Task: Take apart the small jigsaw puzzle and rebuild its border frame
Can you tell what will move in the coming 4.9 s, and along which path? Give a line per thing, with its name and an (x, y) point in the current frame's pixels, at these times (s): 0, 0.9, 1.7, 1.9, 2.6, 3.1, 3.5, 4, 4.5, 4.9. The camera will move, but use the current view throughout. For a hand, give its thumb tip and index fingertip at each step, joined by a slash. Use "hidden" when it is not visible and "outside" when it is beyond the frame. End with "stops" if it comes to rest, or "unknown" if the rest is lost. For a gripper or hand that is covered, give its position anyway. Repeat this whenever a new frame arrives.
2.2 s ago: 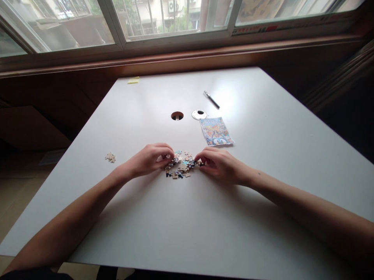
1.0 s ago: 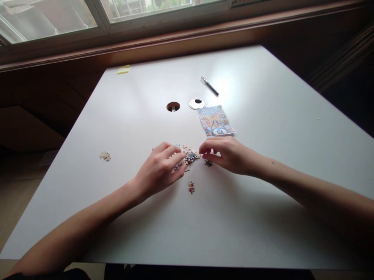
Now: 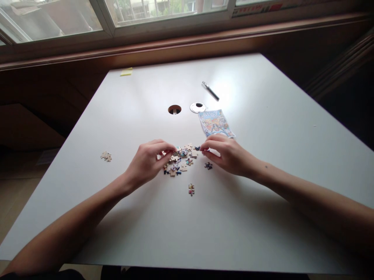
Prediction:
left hand: (173, 153)/(177, 153) (183, 181)/(187, 184) (170, 167)/(169, 172) (173, 171)/(173, 169) (164, 168)/(161, 174) (168, 163)/(164, 164) (169, 156)/(169, 162) (183, 167)/(188, 169) (183, 168)/(187, 166) (156, 172)/(152, 171)
right hand: (205, 153)/(201, 154) (202, 169)/(200, 172) (203, 165)/(200, 168) (200, 167)/(196, 167) (196, 171)/(191, 172) (195, 175)/(191, 177) (194, 174)/(193, 174) (195, 170)/(189, 168) (195, 173)/(185, 170) (196, 172)/(187, 171)

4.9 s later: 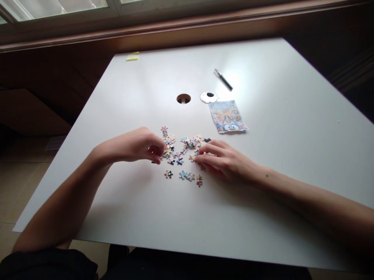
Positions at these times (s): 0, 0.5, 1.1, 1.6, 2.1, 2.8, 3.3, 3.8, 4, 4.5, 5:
blue and orange puzzle piece: hidden hidden hidden hidden (153, 156) (140, 165) stops
left hand: (164, 161)/(160, 160) (165, 152)/(163, 151) (151, 152)/(150, 150) (153, 139)/(151, 144) (155, 159)/(153, 158) (154, 154)/(153, 160) (163, 155)/(159, 155) (161, 154)/(162, 156) (160, 153)/(161, 156) (160, 155)/(160, 159) (162, 158)/(161, 162)

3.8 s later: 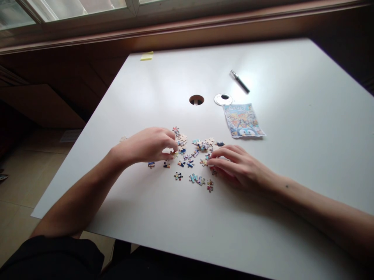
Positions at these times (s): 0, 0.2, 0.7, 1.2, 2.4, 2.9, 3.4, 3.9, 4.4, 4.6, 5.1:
left hand: (173, 155)/(173, 156) (171, 154)/(172, 156) (171, 155)/(172, 159) (174, 159)/(172, 163) (178, 148)/(177, 153) (181, 154)/(180, 157) (182, 148)/(188, 150) (184, 138)/(185, 142) (188, 134)/(191, 137) (179, 130)/(180, 132) (177, 133)/(177, 136)

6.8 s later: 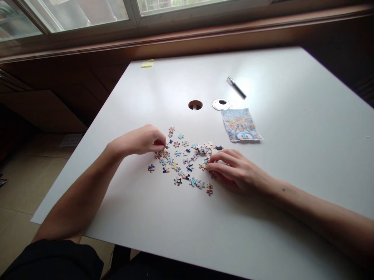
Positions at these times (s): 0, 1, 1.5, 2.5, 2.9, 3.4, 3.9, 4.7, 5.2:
left hand: (164, 148)/(162, 150) (157, 155)/(154, 157) (150, 148)/(145, 151) (162, 151)/(160, 157) (203, 156)/(201, 152) (202, 148)/(201, 147) (202, 150)/(201, 148) (192, 140)/(187, 142) (204, 140)/(203, 143)
right hand: (217, 172)/(207, 169) (217, 172)/(207, 169) (217, 172)/(207, 170) (219, 171)/(210, 169) (216, 154)/(213, 150) (209, 151)/(208, 150) (217, 136)/(215, 141) (220, 138)/(217, 143) (218, 155)/(218, 154)

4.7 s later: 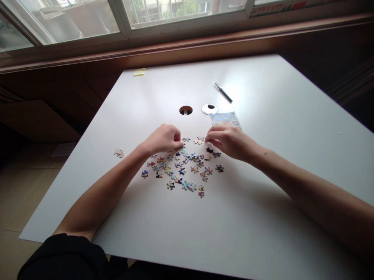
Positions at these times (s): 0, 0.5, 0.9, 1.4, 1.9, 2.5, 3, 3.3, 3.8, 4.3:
left hand: (183, 144)/(178, 147) (195, 143)/(194, 147) (192, 140)/(190, 143) (195, 165)/(192, 162) (195, 155)/(194, 160) (179, 173)/(179, 170) (196, 164)/(195, 158) (211, 167)/(211, 160) (167, 130)/(166, 132) (131, 139)/(131, 138)
right hand: (208, 141)/(206, 146) (207, 157)/(208, 156) (210, 153)/(212, 156) (205, 151)/(204, 156) (205, 160)/(203, 162) (206, 165)/(204, 167) (216, 157)/(216, 161) (227, 150)/(226, 153) (229, 155)/(227, 157) (229, 156)/(233, 158)

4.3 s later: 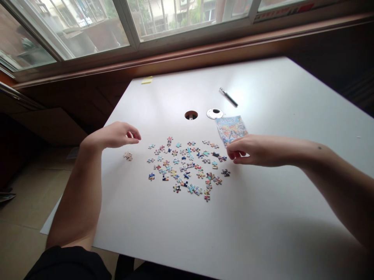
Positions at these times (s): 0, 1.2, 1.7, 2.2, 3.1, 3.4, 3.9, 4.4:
left hand: (140, 143)/(140, 142) (143, 159)/(143, 157) (142, 153)/(144, 151) (137, 163)/(135, 166) (172, 144)/(174, 144) (173, 141)/(176, 141) (179, 144)/(179, 143) (169, 140)/(170, 141)

